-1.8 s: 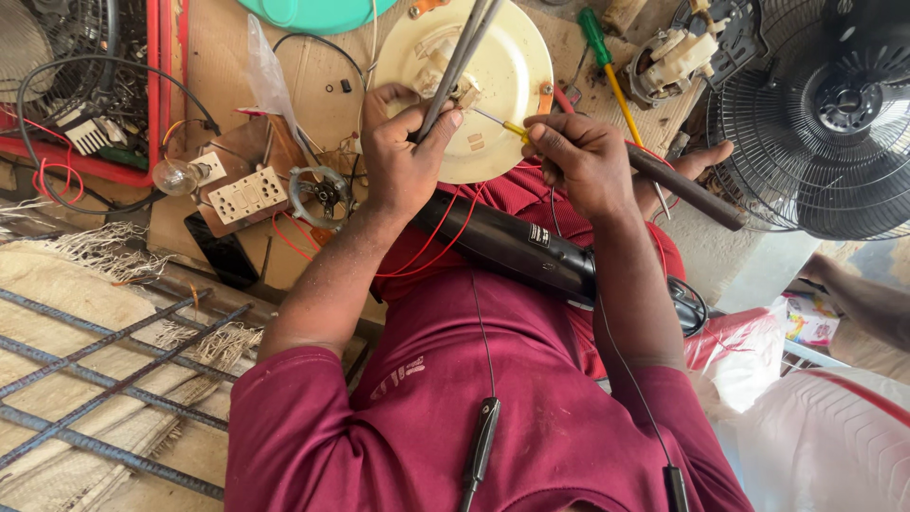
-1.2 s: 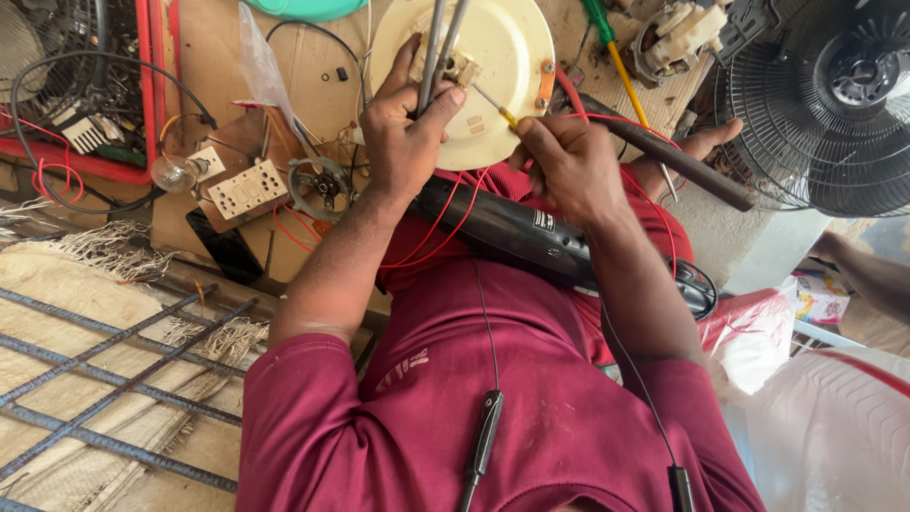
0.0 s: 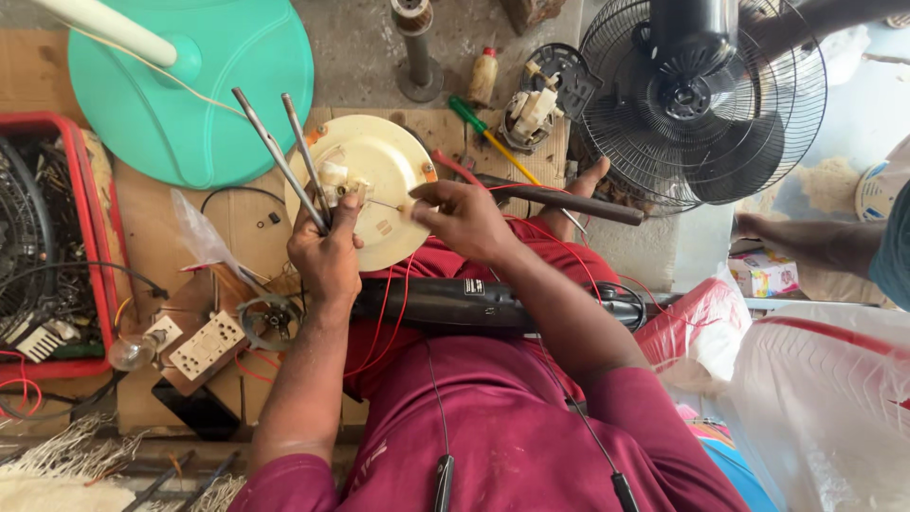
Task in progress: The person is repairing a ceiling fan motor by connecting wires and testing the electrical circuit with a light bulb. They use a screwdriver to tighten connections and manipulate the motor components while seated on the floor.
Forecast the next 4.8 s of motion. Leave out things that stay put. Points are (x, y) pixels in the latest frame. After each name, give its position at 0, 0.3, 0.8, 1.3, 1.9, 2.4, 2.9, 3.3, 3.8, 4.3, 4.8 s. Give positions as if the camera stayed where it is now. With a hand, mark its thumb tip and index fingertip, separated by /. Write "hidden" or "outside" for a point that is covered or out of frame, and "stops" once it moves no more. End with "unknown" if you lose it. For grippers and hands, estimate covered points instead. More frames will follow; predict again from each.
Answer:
cream round ceiling fan motor: (361, 192) (373, 190) (386, 191) (382, 206) (381, 210) (383, 206) (373, 168) (362, 191) (365, 191) (367, 191) (358, 196)
small yellow-handled screwdriver: (404, 209) (414, 212) (413, 211) (412, 223) (419, 221) (424, 220) (443, 189) (417, 211) (417, 208) (417, 213) (407, 206)
pair of steel rods: (291, 164) (283, 173) (302, 159) (293, 177) (290, 179) (283, 186) (286, 169) (331, 188) (357, 177) (354, 182) (343, 198)
left hand: (349, 199)/(331, 180) (360, 197)/(348, 183) (359, 191)/(352, 186) (356, 211)/(355, 214) (357, 207)/(354, 215) (358, 210)/(353, 221) (360, 217)/(364, 202) (369, 221)/(355, 202) (372, 214)/(363, 219) (371, 214)/(358, 219) (364, 213)/(351, 211)
right hand: (416, 206)/(415, 209) (416, 218)/(422, 208) (411, 216)/(425, 219) (419, 224)/(429, 238) (422, 235)/(431, 218) (422, 241)/(433, 207) (452, 209)/(447, 190) (438, 219)/(433, 204) (432, 221)/(429, 204) (426, 228)/(427, 209) (421, 199)/(424, 204)

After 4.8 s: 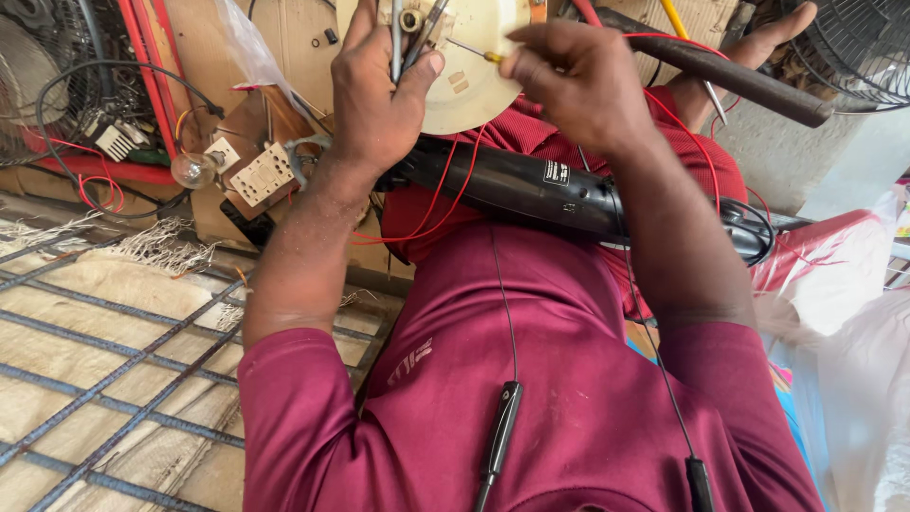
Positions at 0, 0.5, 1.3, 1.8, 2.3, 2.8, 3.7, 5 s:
cream round ceiling fan motor: (431, 31) (437, 36) (435, 35) (440, 43) (446, 49) (436, 41) stops
small yellow-handled screwdriver: (493, 57) (494, 63) (492, 61) (495, 52) (499, 44) (502, 87) (499, 76) (517, 79)
pair of steel rods: (411, 31) (408, 38) (406, 35) (416, 26) (426, 16) (437, 6) outside (430, 6)
left hand: (436, 59)/(420, 53) (434, 58)/(415, 48) (427, 47)/(404, 42) unknown
right hand: (515, 48)/(516, 58) (507, 52)/(511, 64) (514, 60)/(510, 69) (512, 37)/(505, 44) (511, 49)/(497, 62) (527, 70)/(515, 97) (511, 85)/(520, 110) (539, 90)/(538, 72)

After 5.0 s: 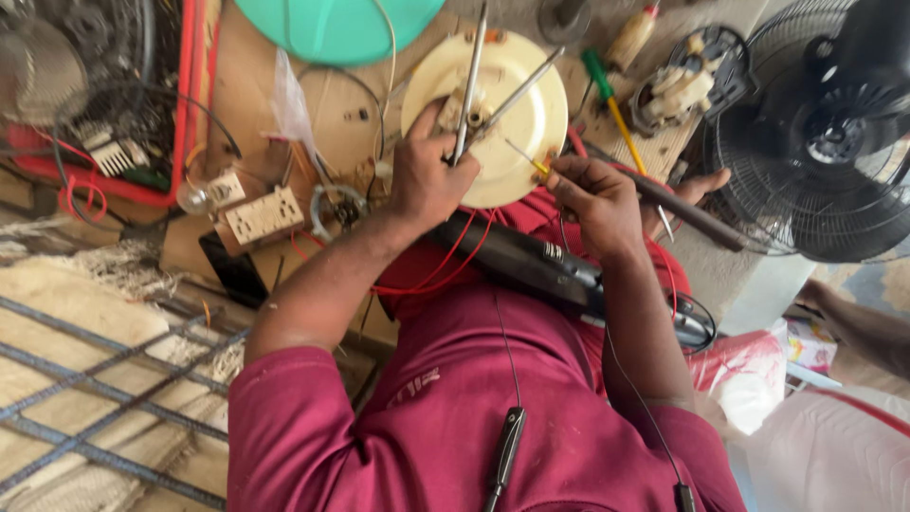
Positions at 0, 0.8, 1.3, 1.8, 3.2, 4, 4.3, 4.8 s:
cream round ceiling fan motor: (483, 119) (485, 118) (484, 116) (488, 114) (491, 102) (487, 105) (483, 106) (478, 106)
small yellow-handled screwdriver: (537, 165) (526, 161) (521, 166) (531, 156) (526, 133) (513, 137) (519, 139) (515, 159)
pair of steel rods: (488, 97) (485, 84) (481, 87) (486, 88) (471, 78) (473, 78) stops
left hand: (466, 155)/(473, 133) (485, 151)/(480, 132) (484, 146)/(478, 132) (493, 145)/(482, 130) (488, 106)/(473, 108) (486, 109)/(471, 111) (483, 121)/(471, 115) (485, 127)/(472, 111)
right hand: (555, 176)/(553, 164) (537, 177)/(537, 165) (527, 180)/(528, 171) (534, 172)/(545, 161) (540, 149)/(536, 138) (526, 148)/(510, 164) (528, 147)/(528, 148) (533, 148)/(515, 174)

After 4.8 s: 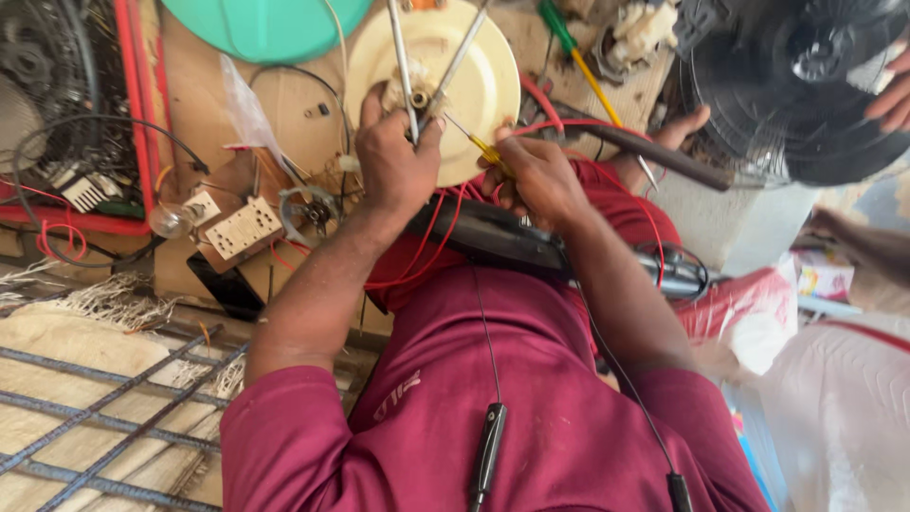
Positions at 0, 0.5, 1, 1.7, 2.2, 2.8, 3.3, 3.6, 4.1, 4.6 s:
cream round ceiling fan motor: (432, 95) (483, 85) (484, 96) (464, 76) (434, 97) stops
small yellow-handled screwdriver: (481, 145) (490, 141) (499, 137) (501, 123) (567, 147) (503, 156) (489, 126) (501, 134) (474, 136) (477, 147)
pair of steel rods: (427, 68) (429, 78) (443, 75) (440, 68) (368, 108) (389, 125) (389, 129) (382, 147) (372, 144) (376, 142)
left hand: (441, 118)/(425, 103) (457, 119)/(452, 88) (462, 131)/(444, 110) (447, 128)/(437, 114) (404, 146)/(409, 138) (410, 145)/(421, 139) (428, 164)/(426, 147) (415, 163)/(415, 151) (402, 152)/(406, 147) (396, 136)/(397, 129)
right hand: (497, 131)/(485, 160) (498, 171)/(501, 166) (503, 150)/(506, 165) (508, 141)/(513, 130) (537, 137)/(544, 135) (459, 161)/(464, 160) (454, 131)/(462, 156) (466, 133)/(457, 159) (440, 143)/(439, 157) (450, 147)/(454, 158)

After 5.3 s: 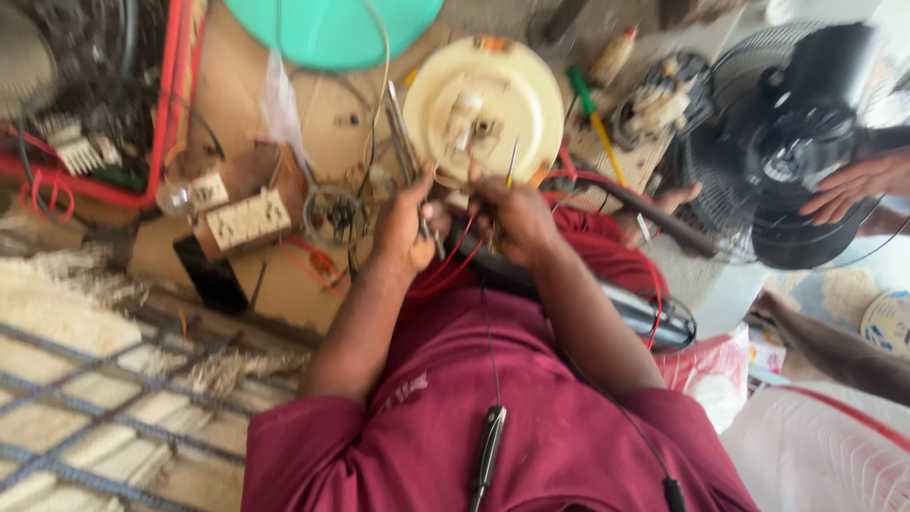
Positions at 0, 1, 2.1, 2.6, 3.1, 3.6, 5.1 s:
small yellow-handled screwdriver: (509, 181) (507, 189) (611, 229) (607, 249) (613, 253) (594, 200) (514, 144)
pair of steel rods: (408, 159) (426, 192) hidden hidden hidden hidden hidden
left hand: (428, 165)/(438, 170) (445, 178)/(452, 179) unknown
right hand: (480, 176)/(473, 190) (481, 180)/(472, 193) (610, 209)/(606, 207) (604, 232)/(598, 228) (614, 228)/(609, 225) (611, 158)/(607, 163) (477, 134)/(495, 112)

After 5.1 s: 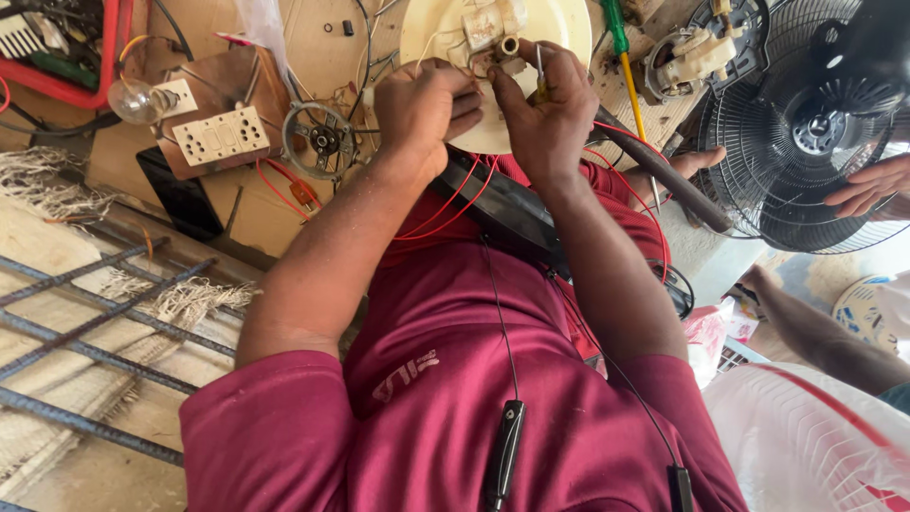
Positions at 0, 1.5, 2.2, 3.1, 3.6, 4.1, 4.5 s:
small yellow-handled screwdriver: (542, 88) hidden (554, 78) (545, 62) (553, 127) (512, 143) (517, 140)
left hand: (461, 73)/(460, 74) (416, 12)/(408, 9) (487, 54)/(487, 62) (507, 171)/(511, 177) (422, 70)/(423, 53) (454, 103)/(456, 81) (450, 71)/(443, 65)
right hand: (501, 72)/(525, 47) (642, 107)/(615, 125) (516, 44)/(515, 51) (510, 30)/(518, 59) (528, 64)/(519, 74) (488, 86)/(469, 117) (484, 109)/(472, 117)

